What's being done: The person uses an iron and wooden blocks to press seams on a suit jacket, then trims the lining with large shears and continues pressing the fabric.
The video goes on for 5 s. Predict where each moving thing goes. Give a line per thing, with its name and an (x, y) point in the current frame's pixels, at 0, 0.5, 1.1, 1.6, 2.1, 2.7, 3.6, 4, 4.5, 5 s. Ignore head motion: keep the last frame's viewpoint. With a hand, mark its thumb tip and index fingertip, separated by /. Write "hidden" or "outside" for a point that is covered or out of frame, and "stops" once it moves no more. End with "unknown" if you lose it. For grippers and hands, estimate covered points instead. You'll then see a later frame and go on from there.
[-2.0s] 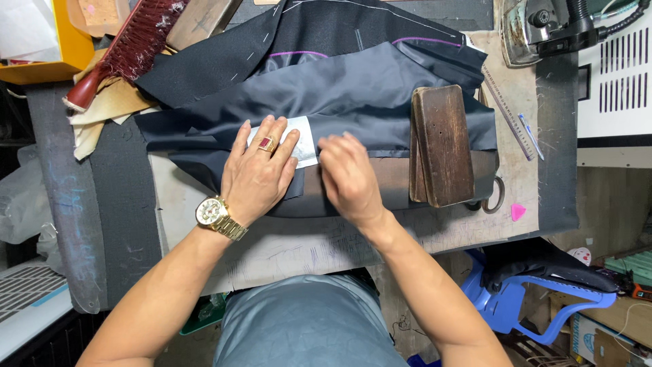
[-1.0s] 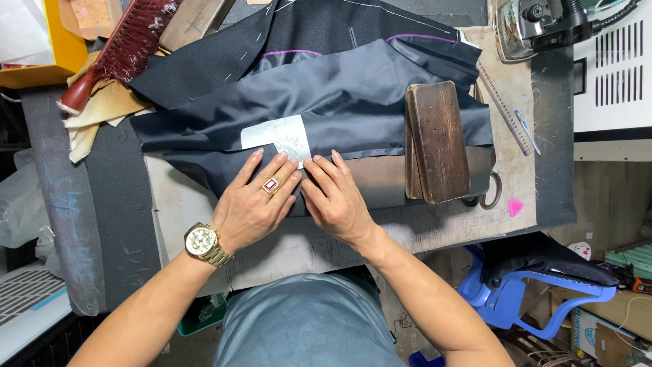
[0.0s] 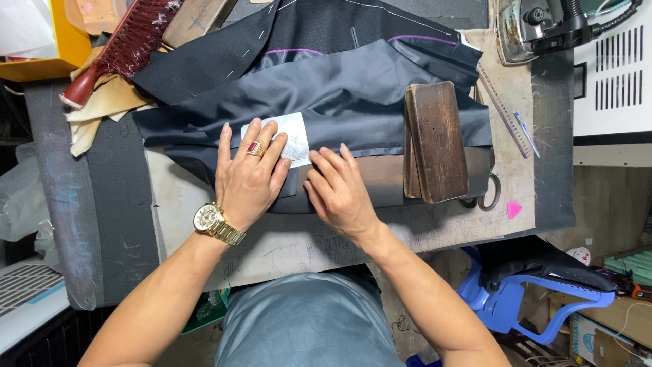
steam iron: (542, 28) (542, 28) (537, 15) (621, 152) (348, 198) (331, 179) (328, 187) (319, 186) (315, 187) (320, 181)
left hand: (289, 156)/(285, 133) (288, 155)/(287, 135) (287, 153)/(287, 131) (283, 159)/(284, 139) (282, 167)/(281, 141) (284, 166)/(278, 138) (283, 167)/(278, 139) (281, 167)/(276, 137) (351, 130)/(350, 127) (406, 176)/(455, 163)
right hand: (306, 180)/(308, 170) (552, 36)/(557, 28) outside outside (351, 182)/(370, 163) (324, 155)/(357, 158) (328, 168)/(352, 169) (312, 175)/(338, 173) (299, 189)/(330, 192) (298, 193)/(325, 194)

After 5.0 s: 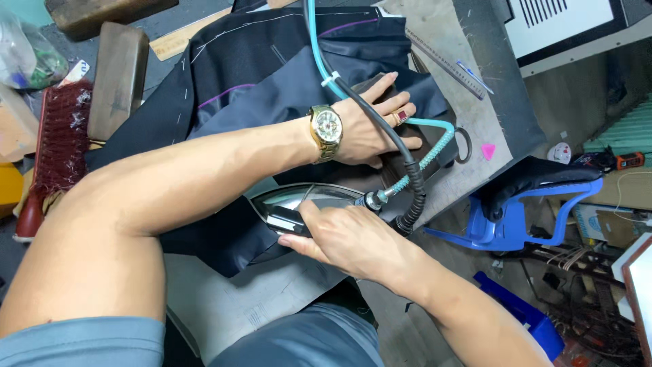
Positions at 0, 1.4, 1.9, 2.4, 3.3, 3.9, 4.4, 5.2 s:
steam iron: (301, 212) (291, 220) (292, 217) (285, 232) (394, 269) (309, 206) (294, 196) (289, 207)
dark wooden pressing block: (392, 122) (387, 126) (396, 136) (302, 186) (250, 229) (194, 262) (194, 266) (165, 188)
left hand: (378, 165)/(417, 138) (363, 152)/(393, 122) (376, 161)/(404, 137) (282, 209)/(299, 182) (250, 257)/(259, 226) (205, 291)/(189, 264) (204, 293)/(192, 271) (181, 224)/(166, 194)
right hand: (284, 239)/(311, 223) (280, 236)/(307, 221) (281, 236)/(312, 226) (275, 251)/(305, 237) (403, 279)/(400, 255) (322, 223)/(325, 188) (301, 214)/(333, 192) (285, 237)/(319, 218)

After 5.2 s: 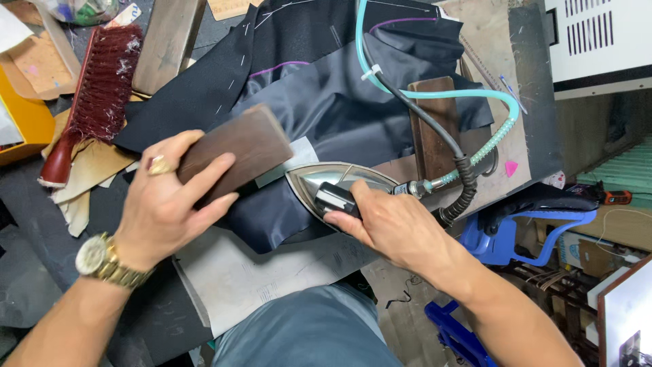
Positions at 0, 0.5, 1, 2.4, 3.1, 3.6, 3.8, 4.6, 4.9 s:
steam iron: (338, 194) (404, 257) (441, 267) (347, 209) (504, 270) (553, 73) (527, 8) (563, 4) (563, 4)
dark wooden pressing block: (229, 155) (353, 164) (283, 213) (335, 148) (312, 193) (343, 194) stops
dark wooden pressing block: (436, 131) (436, 131) (436, 131) (436, 131) (436, 131) (435, 134) (429, 121) (268, 192) (268, 192)
left hand: (236, 193)/(230, 161) (347, 191)/(361, 166) (277, 244)/(279, 217) (330, 179)/(340, 151) (313, 220)/(316, 194) (467, 172)/(440, 147) (458, 165)/(442, 139) (405, 179)/(399, 177) (467, 154)/(465, 145)
right hand: (332, 222)/(366, 209) (405, 275)/(423, 266) (451, 279)/(455, 264) (336, 254)/(369, 227) (538, 255)/(536, 267) (567, 38)/(571, 62) outside (475, 147)/(472, 134) outside

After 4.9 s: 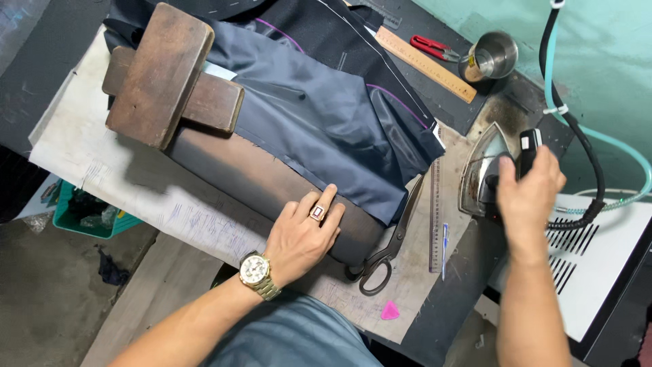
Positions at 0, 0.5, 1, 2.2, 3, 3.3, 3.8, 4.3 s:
steam iron: (496, 175) (529, 188) (285, 149) (300, 178) (354, 215) (478, 234) (515, 162) (509, 164)
dark wooden pressing block: (160, 76) (160, 76) (160, 76) (186, 73) (331, 171) (344, 202) (343, 203) (304, 271)
left hand: (335, 220)/(338, 209) (326, 223)/(337, 207) (333, 224)/(340, 209) (196, 110)/(172, 76) (310, 203)/(316, 173) (321, 230)/(327, 206) (321, 232)/(326, 206) (275, 192)/(271, 170)
right hand: (506, 158)/(534, 150) (549, 161)/(553, 175) (312, 151)/(350, 134) (314, 207)/(349, 179) (358, 257)/(390, 232) (500, 223)/(525, 239) (545, 128)/(540, 147) (443, 190)/(471, 157)

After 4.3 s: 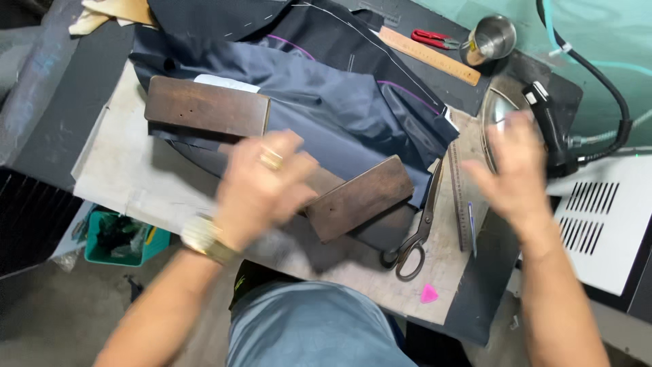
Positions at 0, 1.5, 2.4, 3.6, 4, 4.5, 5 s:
dark wooden pressing block: (207, 109) (135, 169) (126, 178) stops
dark wooden pressing block: (359, 198) (359, 198) (359, 198) (336, 269) (317, 273) (357, 256) (341, 99)
dark suit jacket with satin lining: (306, 97) (306, 97) (313, 98) (288, 128) stops
left hand: (313, 187)/(309, 166) (128, 164)/(122, 148) (222, 58)/(230, 54) (313, 275)/(330, 259) (294, 291)/(309, 270) (298, 249)/(301, 218) (311, 183)/(303, 153)
right hand: (464, 168)/(487, 132) (389, 213)/(389, 214) (413, 140)/(420, 145) (349, 267)/(359, 248) (310, 304)/(323, 288) (370, 291)/(370, 253) (346, 130)/(345, 103)

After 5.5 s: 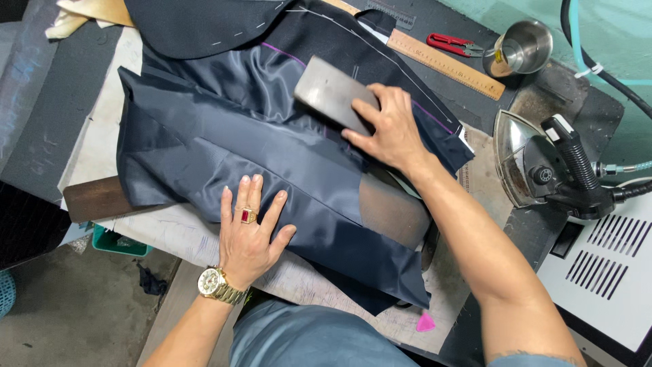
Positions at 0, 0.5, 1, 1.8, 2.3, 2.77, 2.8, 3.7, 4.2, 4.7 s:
steam iron: (542, 166) (542, 166) (542, 166) (542, 166) (521, 172) (320, 164) (317, 165) (382, 167) (553, 182) (550, 166)
dark wooden pressing block: (102, 199) (102, 199) (102, 199) (102, 199) (102, 199) (102, 199) (102, 199) (102, 199) (102, 199) (123, 210)
dark wooden pressing block: (338, 97) (328, 131) (323, 125) stops
left hand: (295, 225)/(286, 190) (298, 217)/(287, 184) (287, 202)/(280, 184) (308, 197)/(267, 158) (312, 206)/(259, 161) (312, 205)/(253, 162) (312, 205)/(252, 162) (315, 205)/(250, 165) (191, 197)/(166, 177) (136, 232)/(107, 197)
right hand: (345, 133)/(354, 106) (341, 159)/(336, 136) (478, 162)/(474, 153) (557, 191)/(568, 156) (559, 142)/(575, 172) (313, 182)/(347, 156) (312, 182)/(346, 156) (388, 169)/(412, 152) (589, 148)/(587, 171) (536, 193)/(566, 165)

